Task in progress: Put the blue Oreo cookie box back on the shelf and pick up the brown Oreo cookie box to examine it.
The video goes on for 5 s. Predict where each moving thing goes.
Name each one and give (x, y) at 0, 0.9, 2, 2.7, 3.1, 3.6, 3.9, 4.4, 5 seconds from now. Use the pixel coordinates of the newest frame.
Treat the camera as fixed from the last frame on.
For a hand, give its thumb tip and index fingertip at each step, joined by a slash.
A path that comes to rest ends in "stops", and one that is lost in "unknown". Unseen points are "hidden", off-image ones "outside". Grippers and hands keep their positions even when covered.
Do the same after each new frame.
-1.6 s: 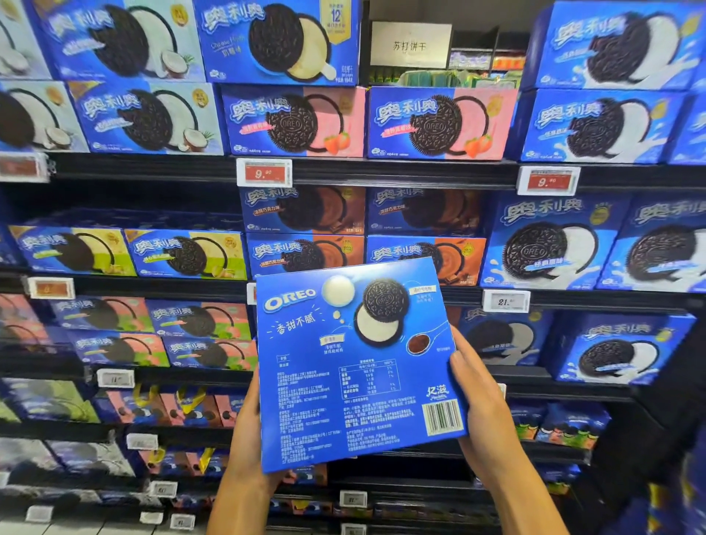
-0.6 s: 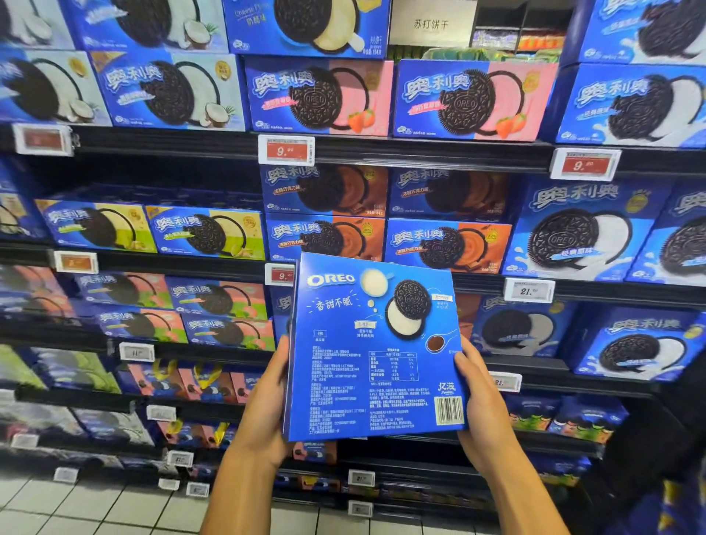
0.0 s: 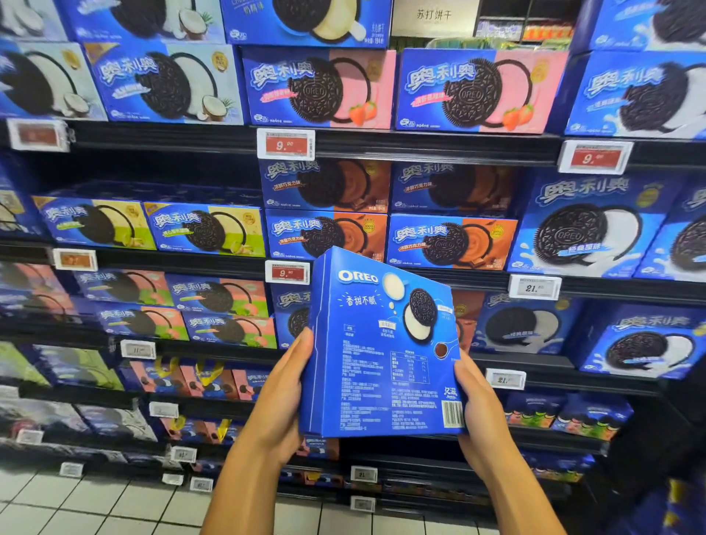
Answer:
blue original Oreo box: (384, 345) (396, 317) (472, 294) (511, 317) (516, 344) (536, 408) (539, 407) (526, 366) (530, 341)
left hand: (312, 335)/(339, 331) (317, 302)/(332, 295) (406, 285)/(408, 282) (537, 298)/(534, 299) (502, 320)/(496, 315) (493, 379)/(489, 370) (502, 378)/(498, 366) (494, 343)/(490, 331) (503, 321)/(508, 315)
right hand: (450, 358)/(435, 346) (481, 327)/(475, 299) (599, 296)/(544, 293) (566, 334)/(554, 302) (593, 342)/(602, 315) (605, 414)/(614, 387) (599, 407)/(614, 392) (578, 358)/(582, 347) (584, 330)/(588, 326)

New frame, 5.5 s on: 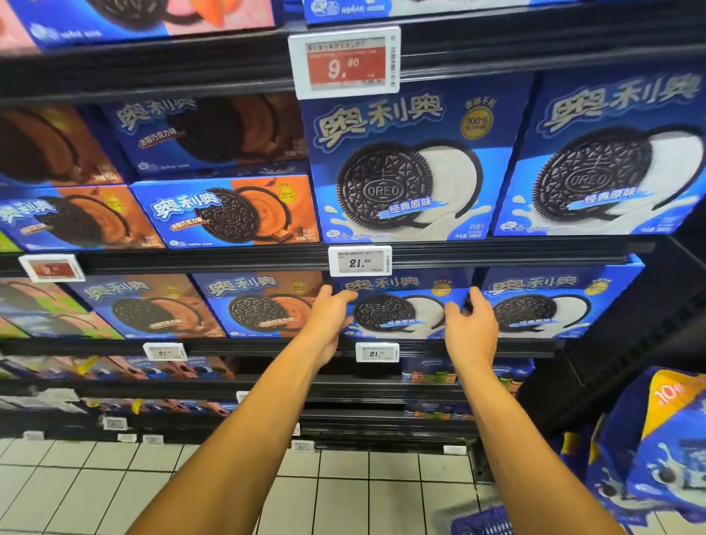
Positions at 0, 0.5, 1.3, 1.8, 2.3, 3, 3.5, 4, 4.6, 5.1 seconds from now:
blue original Oreo box: (403, 304) (404, 304) (438, 300) stops
brown chocolate Oreo box: (263, 303) (263, 303) (282, 304) (288, 305) (286, 309) (280, 320) (264, 314) (270, 296) (224, 292) (171, 302)
left hand: (353, 295)/(352, 289) (334, 319)/(337, 305) (199, 318)/(194, 293) (212, 302)/(207, 287) (203, 320)/(191, 282) (199, 349)/(192, 317) (135, 330)/(135, 292) (91, 367)/(59, 301) (22, 363)/(49, 308) outside
right hand: (453, 303)/(457, 301) (459, 315)/(472, 290) (299, 318)/(316, 291) (291, 295)/(302, 291) (296, 296)/(319, 285) (305, 318)/(306, 304) (281, 331)/(298, 265) (322, 282)/(335, 235) (252, 321)/(267, 272) (156, 334)/(169, 292)

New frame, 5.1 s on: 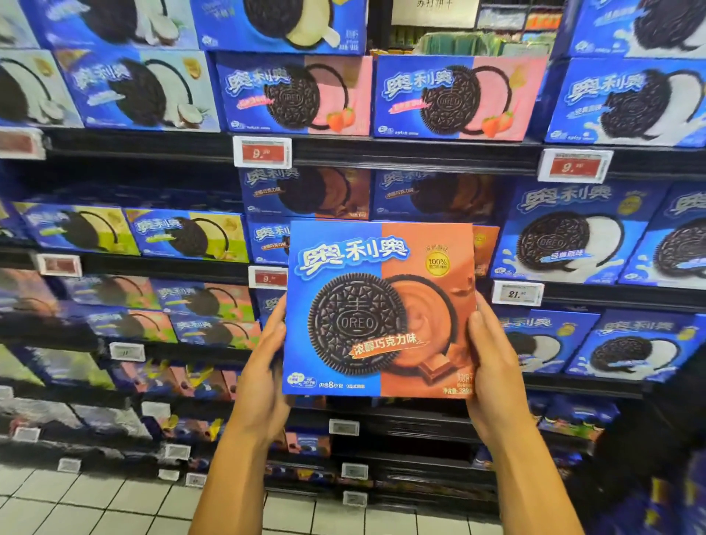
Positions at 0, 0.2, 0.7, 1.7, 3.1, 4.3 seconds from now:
brown chocolate Oreo box: (379, 310) (359, 315) (337, 322) (347, 315) (322, 319) (307, 312)
left hand: (282, 321)/(291, 295) (263, 322)/(277, 295) (258, 339)/(260, 307) (316, 355)/(309, 308) (301, 346)/(321, 338) (266, 284)/(278, 278)
right hand: (465, 313)/(458, 289) (446, 322)/(439, 298) (425, 331)/(415, 314) (395, 350)/(374, 346) (295, 344)/(331, 292) (286, 399)/(340, 336)

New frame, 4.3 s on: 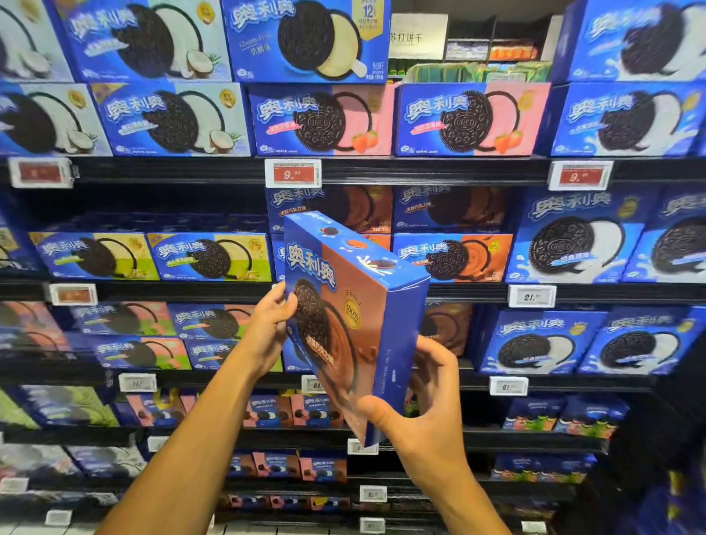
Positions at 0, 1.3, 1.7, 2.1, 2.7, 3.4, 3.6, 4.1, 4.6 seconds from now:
brown chocolate Oreo box: (351, 322) (344, 298) (344, 299) (344, 300) (343, 307) (335, 314) (320, 316) (315, 311) (333, 299)
left hand: (300, 300)/(310, 293) (274, 279)/(277, 247) (286, 308)/(271, 264) (329, 323)/(327, 273) (351, 299)/(335, 258) (335, 303)/(324, 262) (312, 304)/(310, 274) (246, 288)/(275, 293) (253, 294)/(274, 299)
right hand: (353, 405)/(400, 340) (360, 388)/(381, 346) (385, 340)/(383, 320) (378, 329)/(365, 331) (358, 344)/(341, 352) (352, 345)/(336, 360) (361, 342)/(348, 344) (384, 300)/(369, 300) (410, 285)/(390, 280)

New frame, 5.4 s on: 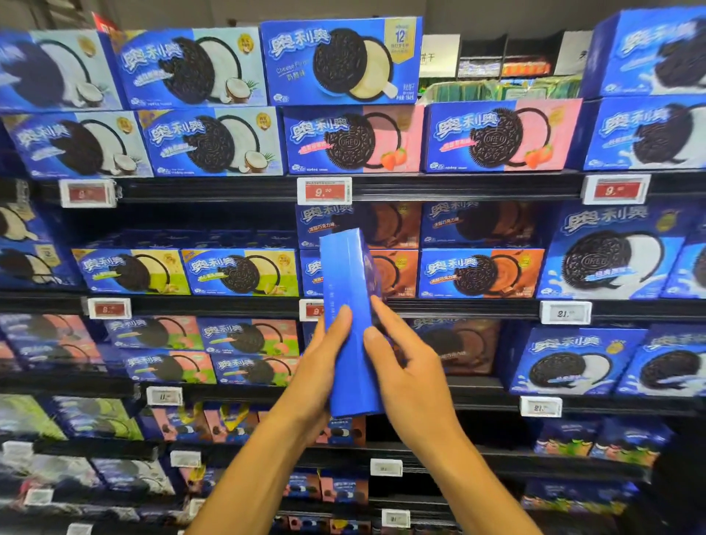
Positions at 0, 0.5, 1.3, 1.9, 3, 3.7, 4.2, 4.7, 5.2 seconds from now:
brown chocolate Oreo box: (353, 322) (368, 335) (381, 333) (378, 329) (399, 341) (458, 353) (437, 386) (457, 397) (457, 371)
left hand: (354, 314)/(370, 306) (289, 329)/(327, 321) (296, 328)/(329, 324) (292, 323)/(327, 319) (372, 332)/(404, 327) (400, 353)/(383, 328) (404, 402)/(382, 355) (431, 406)/(412, 368) (421, 361)/(418, 348)
right hand: (364, 337)/(361, 297) (438, 321)/(449, 296) (463, 318)/(437, 316) (459, 311)/(431, 310) (383, 346)/(414, 309) (540, 349)/(493, 340) (518, 390)/(506, 373) (515, 388)/(514, 376) (513, 366)/(515, 356)

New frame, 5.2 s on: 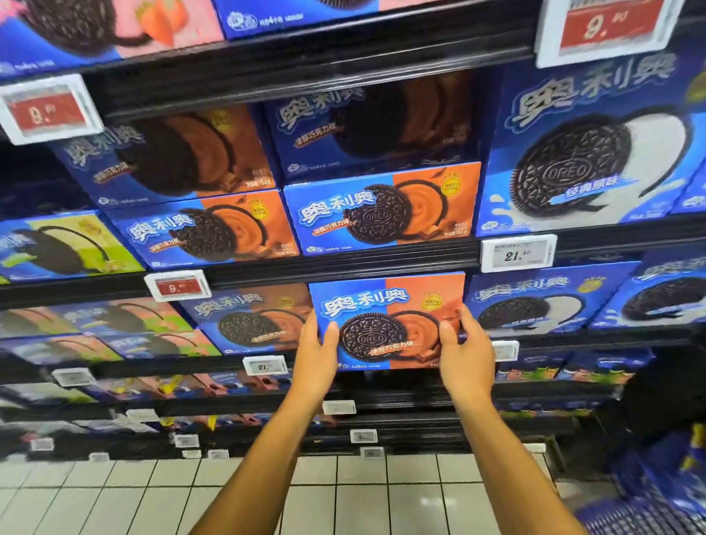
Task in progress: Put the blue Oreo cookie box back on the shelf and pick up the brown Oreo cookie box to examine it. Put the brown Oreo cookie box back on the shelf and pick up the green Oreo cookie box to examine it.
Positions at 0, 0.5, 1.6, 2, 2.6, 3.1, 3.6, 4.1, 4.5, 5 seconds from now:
green and pink Oreo box: (124, 317) (124, 317) (124, 317) (124, 317) (124, 317) (124, 317) (125, 323) (95, 343) (29, 362) outside
left hand: (332, 325)/(332, 308) (336, 314)/(322, 303) (332, 317)/(331, 319) (287, 357)/(293, 348) (72, 412)/(80, 398) (36, 332)/(42, 317) (57, 323)/(54, 309) (15, 355)/(14, 329) outside outside
right hand: (448, 322)/(457, 304) (439, 305)/(449, 294) (420, 319)/(451, 299) (416, 338)/(434, 315) (192, 366)/(208, 336) (167, 323)/(184, 303) (148, 321)/(178, 300) (143, 331)/(131, 323) (66, 357)/(46, 338) outside

